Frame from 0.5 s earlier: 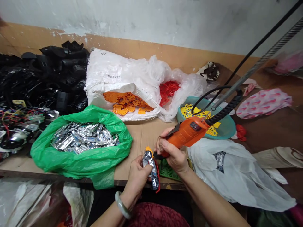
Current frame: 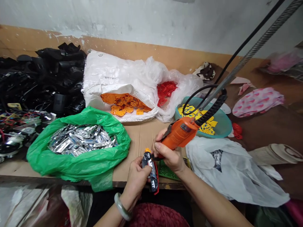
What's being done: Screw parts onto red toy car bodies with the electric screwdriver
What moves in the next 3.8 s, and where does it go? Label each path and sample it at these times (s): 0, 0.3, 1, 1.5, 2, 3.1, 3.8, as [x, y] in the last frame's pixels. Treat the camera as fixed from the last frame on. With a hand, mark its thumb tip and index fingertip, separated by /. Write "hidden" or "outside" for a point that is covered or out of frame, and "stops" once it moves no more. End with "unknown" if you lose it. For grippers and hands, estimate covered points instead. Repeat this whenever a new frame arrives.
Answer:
red and orange toy car body: [151, 170] [150, 171] [145, 169] [145, 165] [147, 165] hidden [139, 160]
orange electric screwdriver: [178, 136] [190, 139] [199, 152] [203, 149] [187, 141] [173, 148] [193, 98]
left hand: [154, 165]/[151, 163] [151, 166]/[150, 163] [146, 165]/[144, 160] [146, 162]/[144, 158] [148, 161]/[147, 157] unknown
right hand: [156, 143]/[159, 139] [166, 144]/[167, 139] [175, 155]/[176, 150] [179, 151]/[180, 147] [165, 148]/[166, 142] [151, 155]/[155, 151] [153, 165]/[155, 148]

